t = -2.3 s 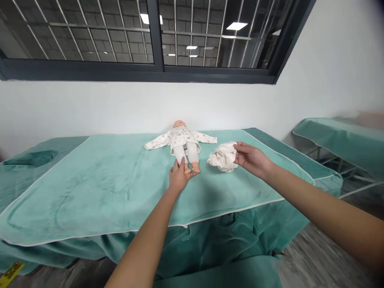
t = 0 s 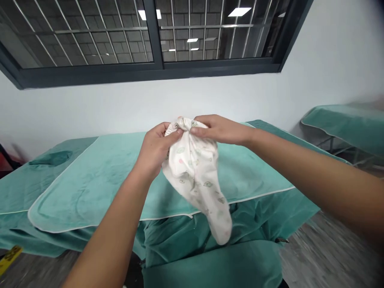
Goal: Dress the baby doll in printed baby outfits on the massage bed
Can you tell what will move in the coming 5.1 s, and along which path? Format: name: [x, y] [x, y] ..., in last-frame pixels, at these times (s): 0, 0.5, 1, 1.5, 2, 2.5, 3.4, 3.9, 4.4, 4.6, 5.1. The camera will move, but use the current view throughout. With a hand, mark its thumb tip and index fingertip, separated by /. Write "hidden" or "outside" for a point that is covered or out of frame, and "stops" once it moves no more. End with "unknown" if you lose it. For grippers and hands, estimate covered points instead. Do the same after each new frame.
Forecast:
white printed baby pants: [197, 172] [188, 173] [191, 179] [192, 176] [194, 181] [195, 178] [192, 160] [192, 154] [189, 151] stops
left hand: [188, 131]/[184, 132] [185, 147]/[182, 146] [193, 150]/[188, 156] [196, 156]/[196, 154] [195, 172]/[196, 170] [195, 165]/[194, 166] [198, 140]/[198, 138] [192, 137]/[191, 135] [183, 136]/[184, 138] [185, 138]/[184, 135] [183, 136]/[182, 137]
right hand: [187, 139]/[195, 139] [193, 153]/[187, 147] [186, 135]/[185, 142] [194, 136]/[185, 139] [196, 153]/[188, 157] [202, 171]/[199, 175] [201, 145]/[200, 143] [199, 139]/[198, 139] [202, 141]/[200, 137] [200, 134]/[197, 136] [183, 136]/[185, 136]

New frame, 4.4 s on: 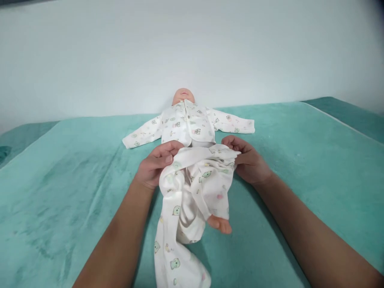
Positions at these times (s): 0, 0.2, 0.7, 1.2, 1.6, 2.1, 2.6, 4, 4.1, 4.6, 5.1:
white printed baby pants: [191, 194] [191, 194] [190, 192] [183, 199] [187, 197] [188, 197] [186, 196] [199, 217] [198, 212] [187, 190] [188, 189]
left hand: [176, 156]/[182, 152] [183, 157]/[182, 144] [177, 147]/[177, 145] [167, 142]/[169, 148] [185, 168]/[186, 166] [173, 149]/[185, 156] [175, 156]/[184, 158] [168, 218]/[174, 209] [165, 205]/[170, 204] [162, 155]/[164, 152] [160, 178]/[162, 185]
right hand: [225, 161]/[222, 148] [224, 145]/[213, 145] [178, 149]/[182, 146] [181, 184]/[175, 171] [184, 148]/[184, 149] [186, 157]/[179, 153] [184, 189]/[179, 178] [190, 186]/[183, 188] [187, 184]/[184, 185] [183, 180]/[182, 178] [190, 168]/[191, 167]

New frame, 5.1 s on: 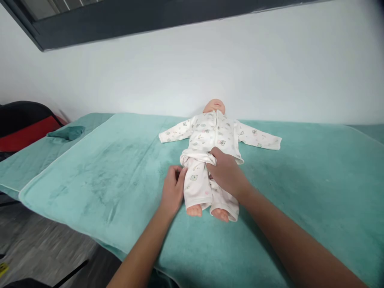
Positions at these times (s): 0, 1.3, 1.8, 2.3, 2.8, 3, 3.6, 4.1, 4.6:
white printed baby pants: [206, 182] [206, 182] [207, 187] [208, 186] [211, 179] [211, 180] [210, 181] [213, 176] [213, 177]
left hand: [186, 167]/[185, 173] [162, 130]/[159, 126] [191, 159]/[192, 158] [190, 159]/[192, 159] [197, 138]/[195, 141] [196, 136]/[194, 140] [201, 146]/[197, 148] [196, 131]/[192, 133] [196, 135]/[192, 142]
right hand: [211, 165]/[212, 164] [274, 136]/[282, 151] [224, 168]/[229, 167] [229, 161]/[233, 161] [231, 150]/[226, 137] [231, 149]/[226, 137] [230, 150]/[230, 137] [234, 147]/[230, 136] [230, 147]/[230, 149]

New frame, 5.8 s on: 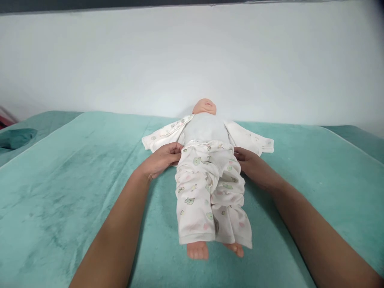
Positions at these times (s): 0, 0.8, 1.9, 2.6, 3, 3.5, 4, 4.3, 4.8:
left hand: [187, 158]/[187, 155] [187, 150]/[182, 148] [188, 150]/[185, 144] [184, 146]/[186, 138] [187, 143]/[187, 138] [184, 141]/[183, 140] [186, 140]/[186, 140] [185, 136]/[187, 132] [189, 138]/[190, 138]
right hand: [226, 161]/[221, 153] [229, 155]/[222, 150] [233, 154]/[227, 154] [231, 155]/[226, 154] [230, 155]/[226, 154] [231, 154]/[224, 153] [229, 153]/[224, 152] [229, 153]/[229, 149] [222, 146]/[229, 146]

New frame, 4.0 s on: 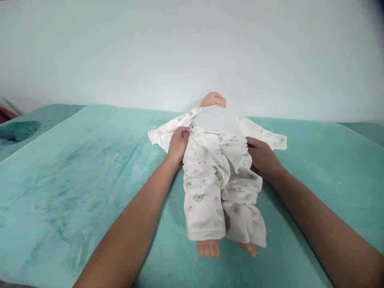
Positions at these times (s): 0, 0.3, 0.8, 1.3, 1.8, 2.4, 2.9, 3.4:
white printed baby pants: [221, 183] [223, 180] [225, 186] [222, 181] [224, 181] [219, 176] [223, 176] [224, 175]
left hand: [193, 134]/[193, 133] [193, 130]/[195, 125] [197, 132]/[198, 131] [188, 128]/[187, 132] [195, 122]/[194, 125] [191, 117]/[191, 120] [191, 126]/[194, 126] [196, 148]/[199, 140]
right hand: [238, 149]/[233, 147] [239, 148]/[240, 144] [233, 141]/[240, 141] [223, 117]/[228, 121] [223, 118]/[225, 124] [222, 112]/[225, 115] [228, 115]/[231, 113] [237, 139]/[234, 140]

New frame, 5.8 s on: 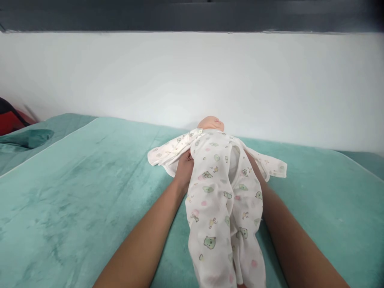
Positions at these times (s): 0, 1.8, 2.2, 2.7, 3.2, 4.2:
left hand: [206, 158]/[207, 152] [203, 157]/[204, 149] [197, 155]/[201, 148] [190, 153]/[194, 160] [193, 153]/[199, 149] [189, 155]/[193, 153]
right hand: [235, 155]/[234, 156] [233, 157]/[231, 155] [237, 149]/[238, 148] [233, 149]/[228, 140] [228, 138]/[224, 139] [223, 149]/[217, 144]

